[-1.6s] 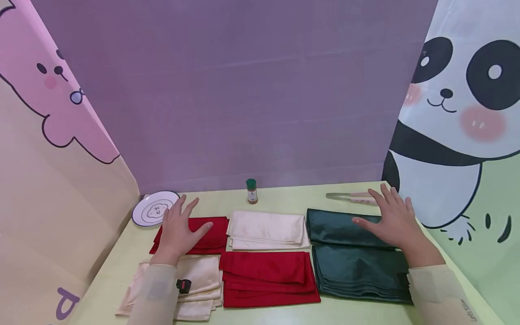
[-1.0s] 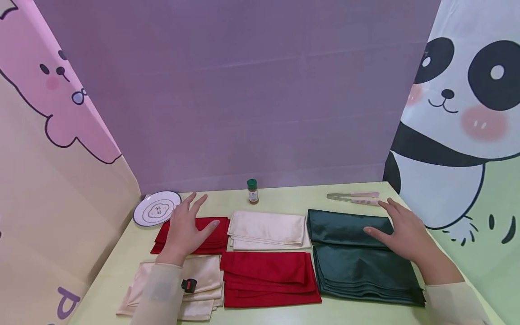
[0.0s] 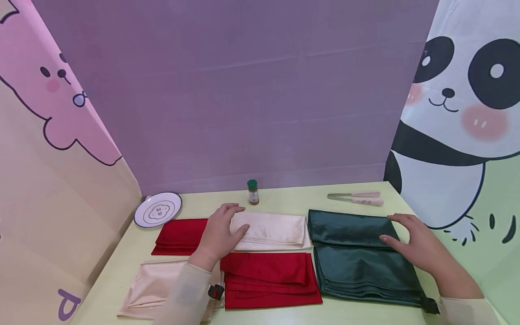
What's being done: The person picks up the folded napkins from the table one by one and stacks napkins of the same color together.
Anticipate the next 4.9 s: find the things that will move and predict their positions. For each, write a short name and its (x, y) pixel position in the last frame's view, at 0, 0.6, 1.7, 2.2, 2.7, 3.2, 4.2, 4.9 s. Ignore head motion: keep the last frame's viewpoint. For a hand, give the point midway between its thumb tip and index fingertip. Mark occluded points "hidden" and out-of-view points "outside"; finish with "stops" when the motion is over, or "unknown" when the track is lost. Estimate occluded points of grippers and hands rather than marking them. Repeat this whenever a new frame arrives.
left hand: (256, 215) (287, 228) (316, 240) (324, 247) (328, 247) (330, 250) (331, 255) (331, 248)
right hand: (388, 225) (392, 235) (402, 247) (406, 254) (405, 258) (403, 255) (405, 252) (412, 240)

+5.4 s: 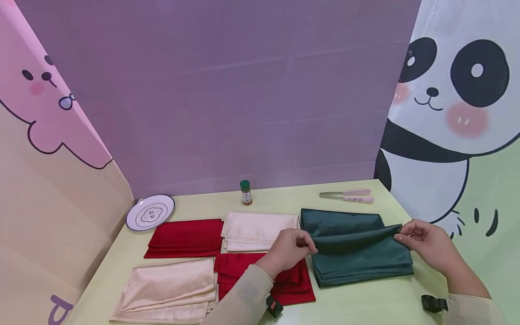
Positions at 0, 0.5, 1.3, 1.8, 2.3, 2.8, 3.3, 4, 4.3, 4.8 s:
dark green folded napkin: (360, 256) (358, 246) (346, 233) (344, 224) (342, 219) (343, 221) (345, 223) stops
left hand: (324, 248) (328, 238) (318, 224) (315, 214) (312, 210) (315, 212) (317, 214) (319, 216) stops
right hand: (401, 234) (397, 228) (387, 224) (386, 219) (383, 215) (386, 215) (388, 219) (388, 224) stops

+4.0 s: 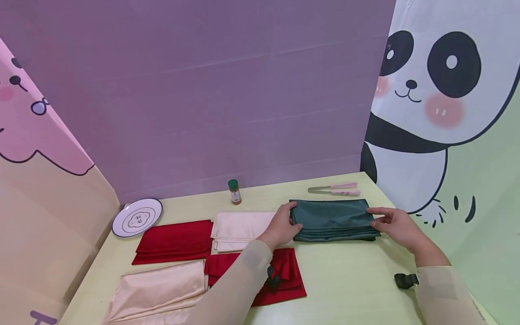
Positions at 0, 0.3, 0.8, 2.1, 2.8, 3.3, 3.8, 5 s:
left hand: (308, 211) (309, 212) (310, 213) (308, 215) (303, 213) (297, 211) (286, 218) (249, 238)
right hand: (374, 216) (374, 216) (375, 217) (377, 221) (379, 216) (371, 207) (360, 207) (326, 217)

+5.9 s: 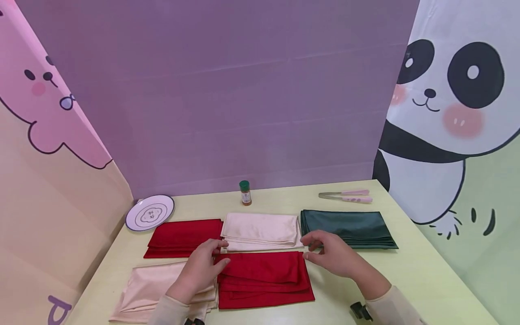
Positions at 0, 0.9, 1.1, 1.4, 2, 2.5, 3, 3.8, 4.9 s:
red folded napkin: (264, 280) (264, 280) (265, 280) (266, 280) (267, 279) (267, 279) (267, 282) (273, 271) (275, 267)
left hand: (240, 249) (238, 257) (239, 258) (239, 260) (243, 258) (244, 256) (244, 254) (238, 252) (247, 253)
right hand: (311, 245) (309, 263) (310, 262) (310, 263) (312, 258) (313, 255) (316, 262) (318, 245) (313, 246)

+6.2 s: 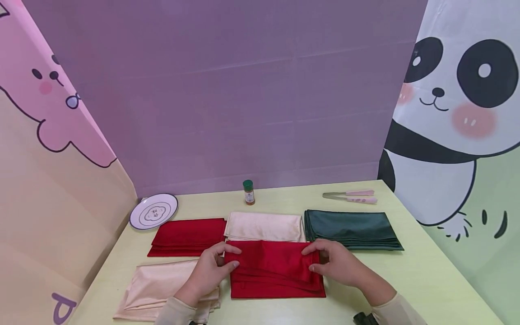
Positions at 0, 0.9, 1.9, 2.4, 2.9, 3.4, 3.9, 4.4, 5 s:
red folded napkin: (276, 269) (275, 265) (274, 259) (269, 254) (259, 244) (246, 240) (234, 234) (223, 231) (210, 229)
left hand: (251, 254) (249, 250) (246, 244) (241, 239) (230, 232) (219, 226) (209, 221) (201, 219) (190, 217)
right hand: (314, 257) (316, 255) (315, 249) (313, 243) (304, 233) (291, 227) (277, 222) (266, 218) (251, 216)

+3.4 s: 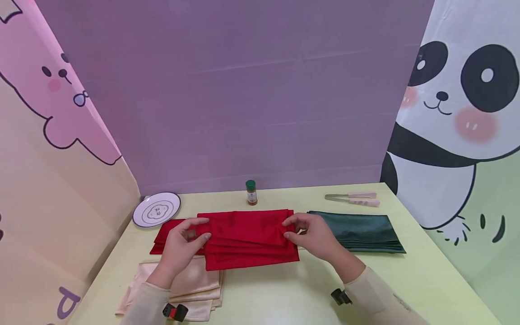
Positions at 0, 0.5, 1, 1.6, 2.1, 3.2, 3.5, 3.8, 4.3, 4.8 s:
red folded napkin: (249, 239) (236, 234) (225, 230) (212, 228) (203, 225) (189, 230) stops
left hand: (222, 225) (211, 220) (203, 218) (193, 215) (184, 211) (175, 212) (175, 214) (176, 216) (176, 219) (175, 221)
right hand: (293, 227) (279, 223) (268, 218) (254, 216) (245, 214) (229, 221) (228, 223) (229, 224) (229, 223) (233, 222)

